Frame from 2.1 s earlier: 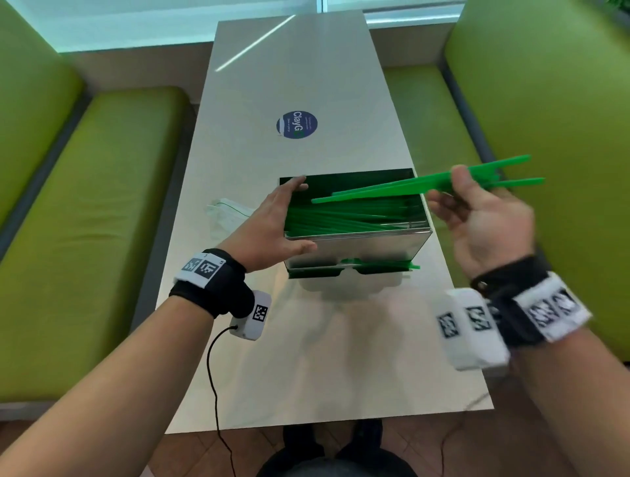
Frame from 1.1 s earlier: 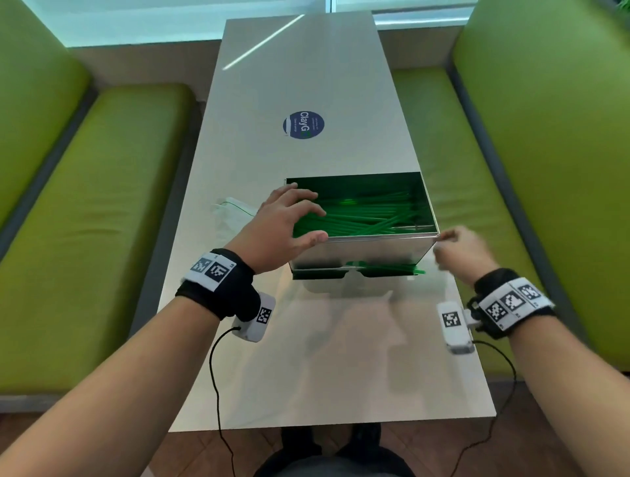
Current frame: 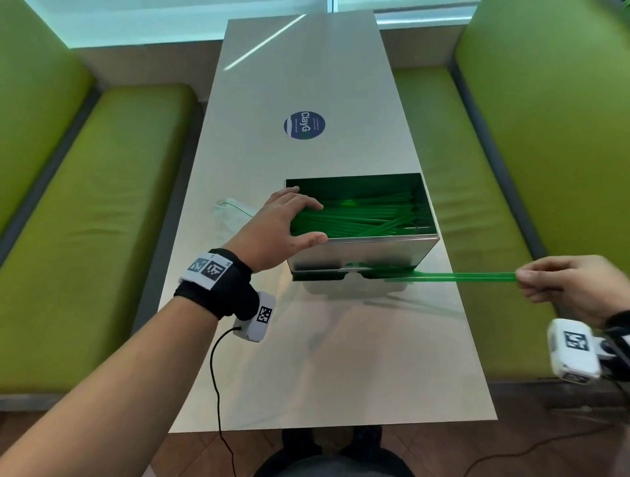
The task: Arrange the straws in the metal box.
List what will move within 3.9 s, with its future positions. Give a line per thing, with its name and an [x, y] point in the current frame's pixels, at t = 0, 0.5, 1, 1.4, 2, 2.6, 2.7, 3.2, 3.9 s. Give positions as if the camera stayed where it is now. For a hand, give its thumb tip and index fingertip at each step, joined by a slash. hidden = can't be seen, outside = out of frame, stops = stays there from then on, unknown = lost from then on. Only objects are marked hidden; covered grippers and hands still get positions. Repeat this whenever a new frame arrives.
pair of green straws: [458, 277] [373, 219] hidden hidden hidden hidden hidden hidden hidden
large pile of green straws: [361, 220] [361, 220] [353, 222] [355, 226] [347, 225] [340, 225] [340, 224] [340, 223] [349, 223]
left hand: [324, 236]/[319, 207] [319, 241]/[308, 180] [327, 215]/[329, 202] [318, 228]/[322, 231] [316, 228]/[310, 234] [302, 229]/[302, 224] [302, 229]/[303, 224] [304, 226]/[305, 223] [311, 217]/[318, 227]
right hand: [522, 282]/[520, 281] [415, 202]/[416, 197] [376, 222]/[370, 200] [372, 215]/[368, 203] [345, 224]/[347, 205] [345, 231]/[353, 219] [348, 230]/[350, 213] [346, 229]/[344, 207] [375, 231]/[375, 230]

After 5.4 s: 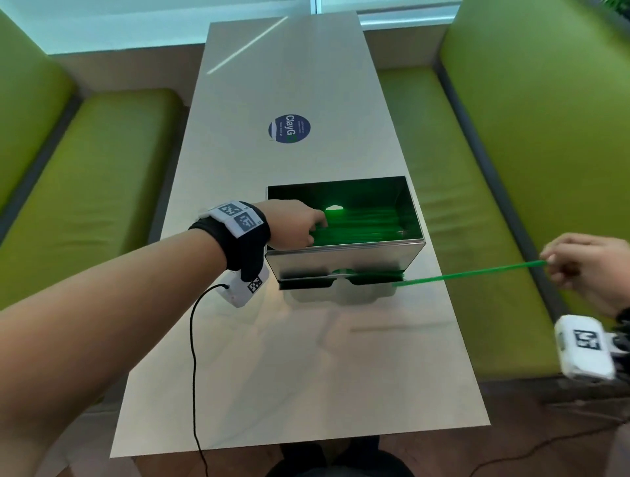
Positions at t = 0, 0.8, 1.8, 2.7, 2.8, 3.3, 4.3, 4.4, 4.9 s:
large pile of green straws: [349, 227] [341, 229] [347, 216] [346, 226] [346, 226] [346, 226] [332, 235] stops
left hand: [310, 236]/[322, 224] [288, 204]/[311, 204] [319, 232]/[322, 240] [326, 269]/[329, 248] [333, 268]/[334, 240] [343, 247]/[292, 255] [288, 238]/[290, 253] [287, 237]/[288, 254] [296, 237]/[302, 247]
right hand: [547, 258]/[545, 260] [377, 219]/[370, 203] [361, 268]/[355, 270] [380, 272]/[369, 271] [372, 267]/[359, 265] [397, 290]/[378, 283] [368, 240]/[363, 253] [366, 240]/[359, 251] [364, 248]/[363, 250]

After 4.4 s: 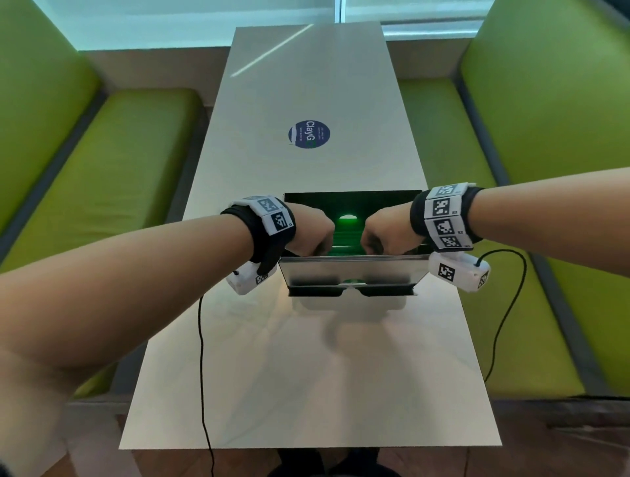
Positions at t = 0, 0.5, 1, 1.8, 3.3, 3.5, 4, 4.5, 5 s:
large pile of green straws: [349, 242] [350, 241] [349, 237] [350, 236] [349, 237] [351, 237] [351, 238] [350, 239] [322, 245]
left hand: [306, 242]/[306, 259] [314, 242]/[320, 252] [320, 242]/[305, 237] [314, 233]/[307, 233] [310, 238]/[297, 239] [316, 234]/[308, 224] [319, 245]/[316, 247] [308, 241]/[308, 255] [225, 190]/[240, 190]
right hand: [384, 249]/[377, 260] [382, 257]/[380, 259] [374, 235]/[379, 234] [377, 245]/[383, 245] [379, 232]/[385, 231] [378, 231]/[389, 226] [386, 249]/[380, 250] [388, 247]/[379, 260] [299, 221]/[301, 226]

